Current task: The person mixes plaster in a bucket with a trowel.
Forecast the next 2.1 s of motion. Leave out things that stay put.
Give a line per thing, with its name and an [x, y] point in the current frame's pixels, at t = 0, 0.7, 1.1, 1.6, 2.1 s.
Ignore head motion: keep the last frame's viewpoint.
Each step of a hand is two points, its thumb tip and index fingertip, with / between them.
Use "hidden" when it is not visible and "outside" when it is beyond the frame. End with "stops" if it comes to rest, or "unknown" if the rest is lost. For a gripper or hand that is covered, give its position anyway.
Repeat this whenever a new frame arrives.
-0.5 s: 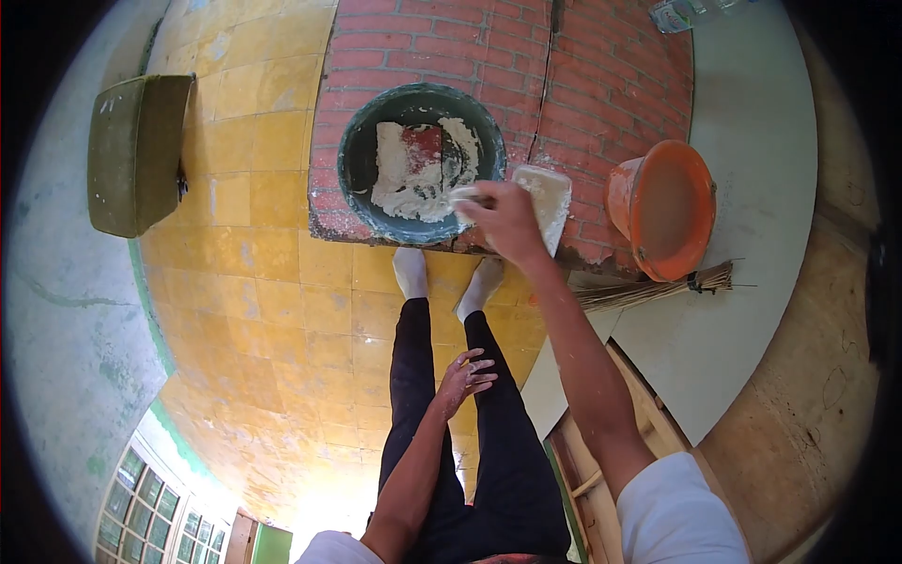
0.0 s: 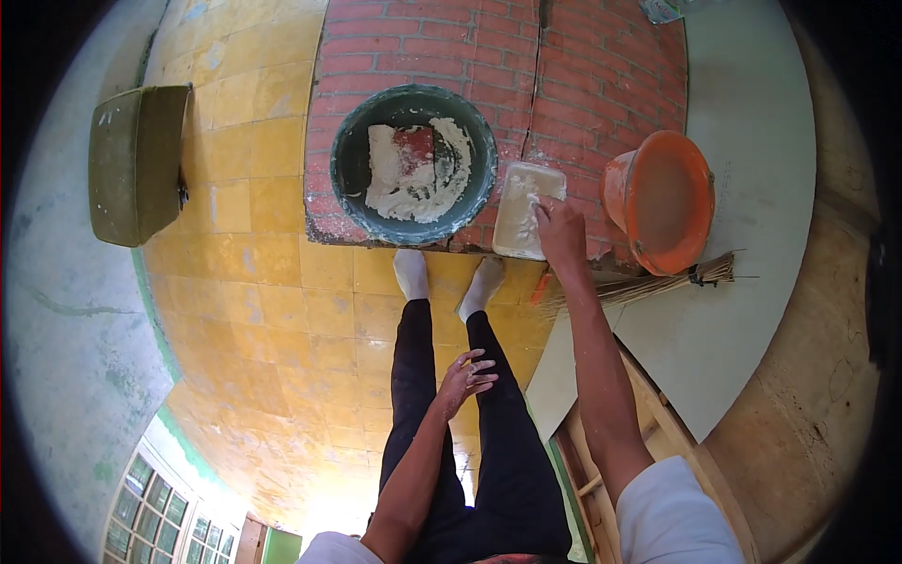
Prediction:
right hand: [528, 207]/[539, 201] [426, 171]/[443, 155] [430, 152]/[448, 131] [439, 179]/[434, 157] [441, 175]/[437, 154]

